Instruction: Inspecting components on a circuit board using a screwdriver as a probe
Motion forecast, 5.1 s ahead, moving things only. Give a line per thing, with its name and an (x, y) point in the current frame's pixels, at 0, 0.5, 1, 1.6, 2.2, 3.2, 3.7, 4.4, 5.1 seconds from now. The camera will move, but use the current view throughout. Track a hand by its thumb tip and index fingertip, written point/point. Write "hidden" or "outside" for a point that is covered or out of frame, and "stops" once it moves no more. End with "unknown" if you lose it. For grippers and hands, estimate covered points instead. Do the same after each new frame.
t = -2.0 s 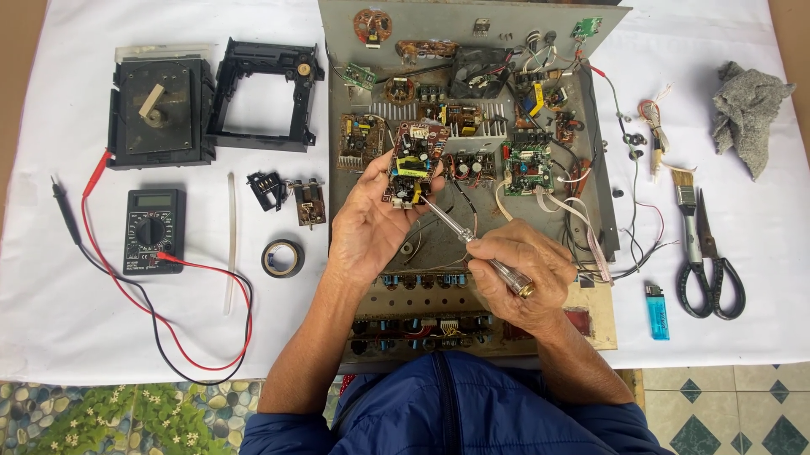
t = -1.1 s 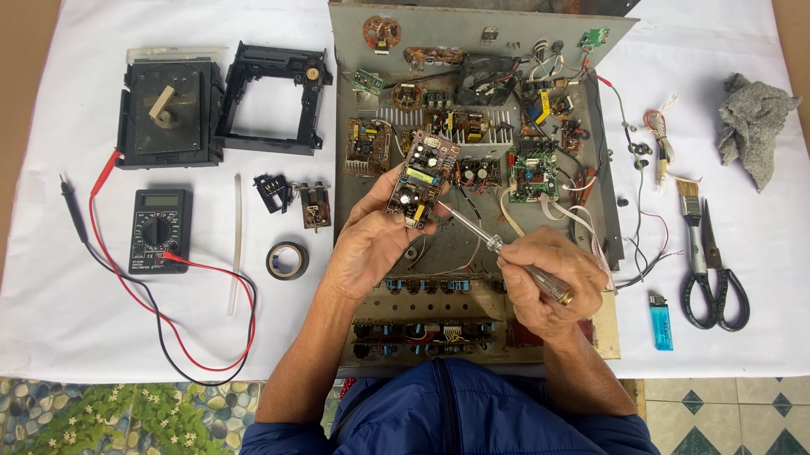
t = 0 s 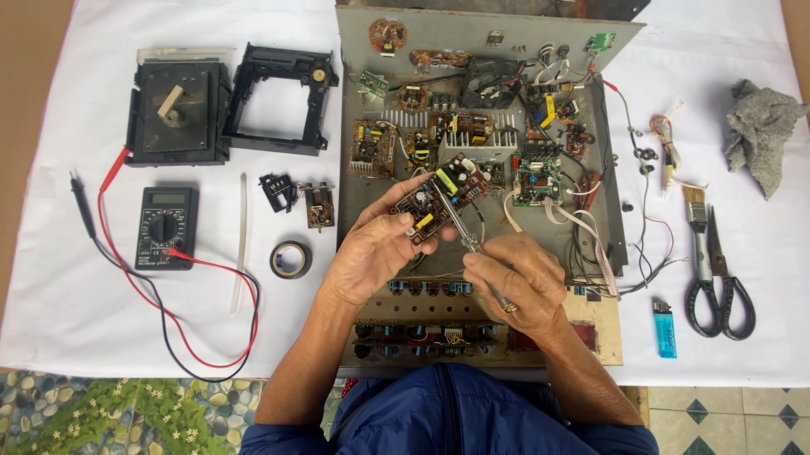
small brown circuit board: (439, 197) (438, 185) (437, 185) (423, 182) (410, 190) (411, 194) (419, 189) (432, 199) (431, 207)
clear-handled tester screwdriver: (475, 250) (467, 243) (462, 240) (459, 244) (464, 254) (461, 257) (472, 256) (487, 263) (495, 272)
left hand: (408, 221)/(433, 176) (406, 226)/(420, 193) (425, 226)/(420, 201) (431, 210)/(422, 171) (435, 226)/(409, 161) (423, 222)/(400, 162) (431, 216)/(410, 155) (436, 232)/(423, 169) (416, 228)/(423, 180)
right hand: (469, 269)/(465, 256) (462, 264)/(454, 252) (458, 264)/(449, 250) (453, 269)/(443, 252) (455, 277)/(460, 254) (451, 278)/(455, 257) (462, 276)/(467, 260) (476, 274)/(491, 259) (498, 290)/(503, 273)

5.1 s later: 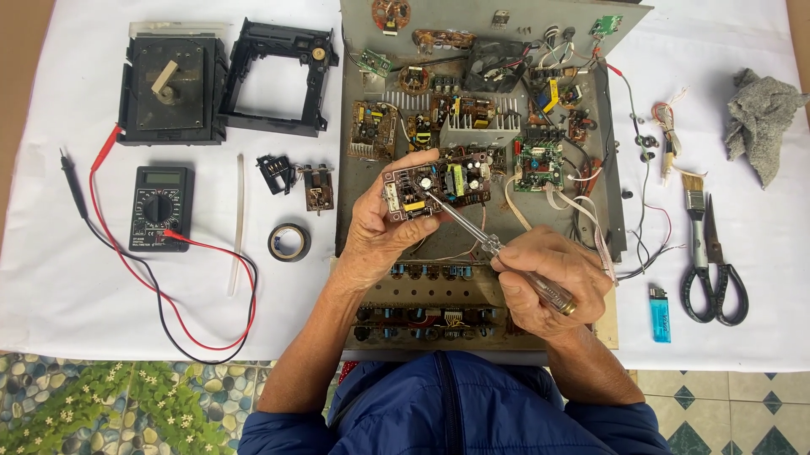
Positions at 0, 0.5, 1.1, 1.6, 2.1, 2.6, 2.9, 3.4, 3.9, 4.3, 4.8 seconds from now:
clear-handled tester screwdriver: (500, 252) (503, 260) (519, 260) (509, 246) (495, 241) (497, 238) (498, 241) (489, 242) stops
left hand: (421, 206)/(429, 158) (440, 221)/(430, 155) (448, 222)/(441, 157) (443, 217)/(449, 165) (440, 214)/(444, 161) (438, 216)/(437, 161) (440, 217)/(440, 165) (442, 220)/(443, 166) stops
right hand: (503, 269)/(508, 253) (503, 273)/(506, 256) (522, 275)/(525, 260) (511, 258)/(516, 243) (482, 253)/(494, 240) (508, 265)/(501, 237) (491, 250)/(497, 242) (477, 250)/(481, 241) (483, 260)/(482, 248) (485, 253)/(483, 229) (467, 254)/(473, 245)

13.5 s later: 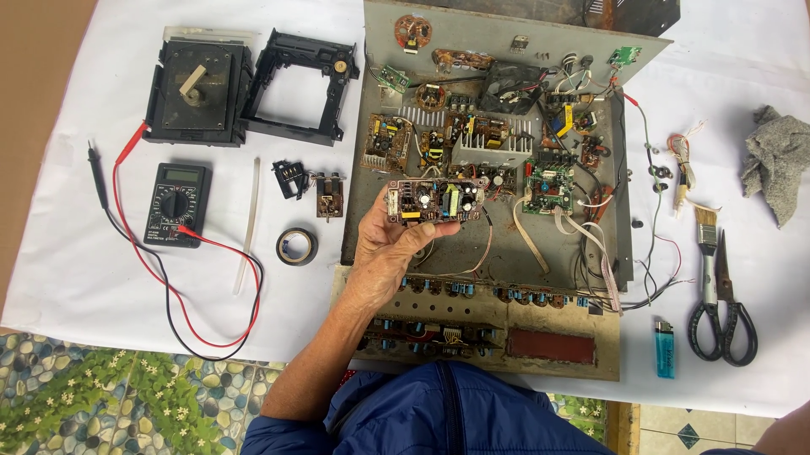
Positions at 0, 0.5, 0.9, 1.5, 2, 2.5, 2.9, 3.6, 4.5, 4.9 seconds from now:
small brown circuit board: (434, 201) (434, 199) (439, 193) (443, 200) (451, 203) stops
clear-handled tester screwdriver: hidden hidden hidden (530, 282) (507, 274) (503, 271) stops
left hand: (430, 225)/(422, 188) (430, 223)/(422, 184) (420, 231)/(396, 171) (398, 201)/(413, 175) (408, 203)/(419, 175) (411, 204)/(421, 175) stops

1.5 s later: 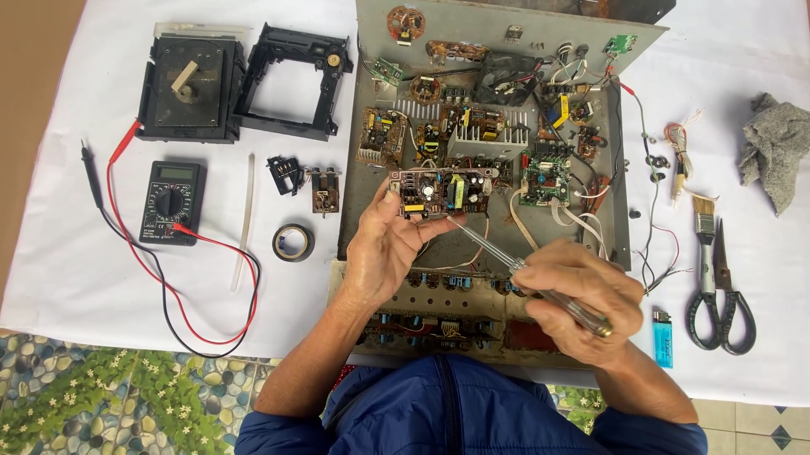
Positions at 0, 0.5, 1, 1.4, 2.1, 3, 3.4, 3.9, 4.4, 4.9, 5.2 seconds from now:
small brown circuit board: (439, 193) (448, 197) (450, 198) (448, 196) (444, 194) (446, 196) (448, 194) (449, 196) (451, 197) (453, 194) (460, 186)
clear-handled tester screwdriver: (528, 274) (505, 266) (500, 263) (501, 262) (497, 264) (495, 263) (497, 264) (500, 273) (501, 274) (502, 271) (507, 266)
left hand: (394, 195)/(409, 169) (403, 197)/(416, 168) (407, 197)/(417, 169) (405, 194)/(417, 167) (401, 197)/(417, 169) (404, 198)/(424, 167) (405, 198)/(422, 170) (408, 201)/(417, 174) (411, 198)/(420, 168) (414, 208)/(422, 173) (434, 229)/(426, 175)
right hand: (527, 299)/(524, 275) (495, 287)/(495, 266) (486, 278)/(489, 258) (488, 275)/(487, 257) (482, 294)/(484, 262) (486, 279)/(479, 262) (489, 279)/(481, 264) (495, 286)/(486, 272) (495, 289)/(488, 274) (497, 284)/(489, 270) (505, 278)/(494, 265)

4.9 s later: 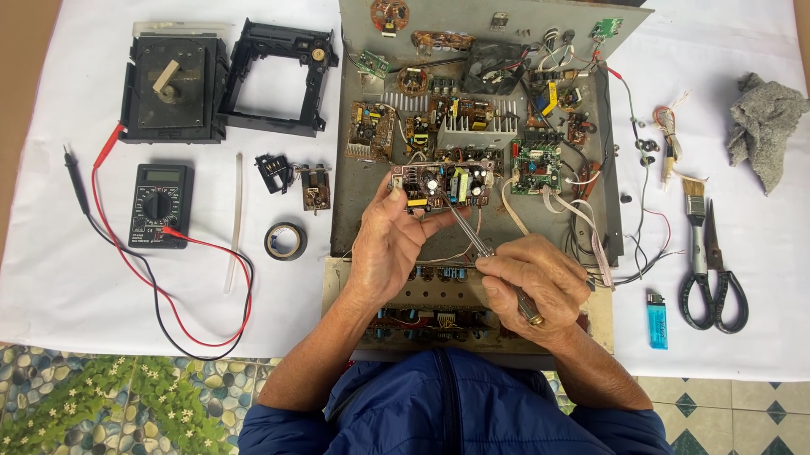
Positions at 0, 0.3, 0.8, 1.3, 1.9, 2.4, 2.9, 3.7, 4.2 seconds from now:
small brown circuit board: (442, 186) (449, 178) (438, 184) (427, 187) (415, 201) (415, 205) stops
clear-handled tester screwdriver: (492, 260) (498, 255) (495, 255) (503, 250) (531, 268) (512, 273) (491, 272) (490, 270) (495, 274)
left hand: (403, 202)/(410, 165) (424, 222)/(414, 168) (432, 212)/(428, 151) (431, 218)/(411, 159) (437, 226)/(413, 176) (439, 226)/(395, 175) (442, 228)/(398, 180) (456, 233)/(413, 185) (451, 230)/(406, 182)
right hand: (488, 273)/(479, 260) (496, 268)/(484, 255) (493, 288)/(487, 261) (500, 265)/(499, 252) (529, 283)/(541, 269) (500, 292)/(520, 283) (476, 288)/(483, 278) (475, 287)/(479, 274) (483, 293)/(489, 281)

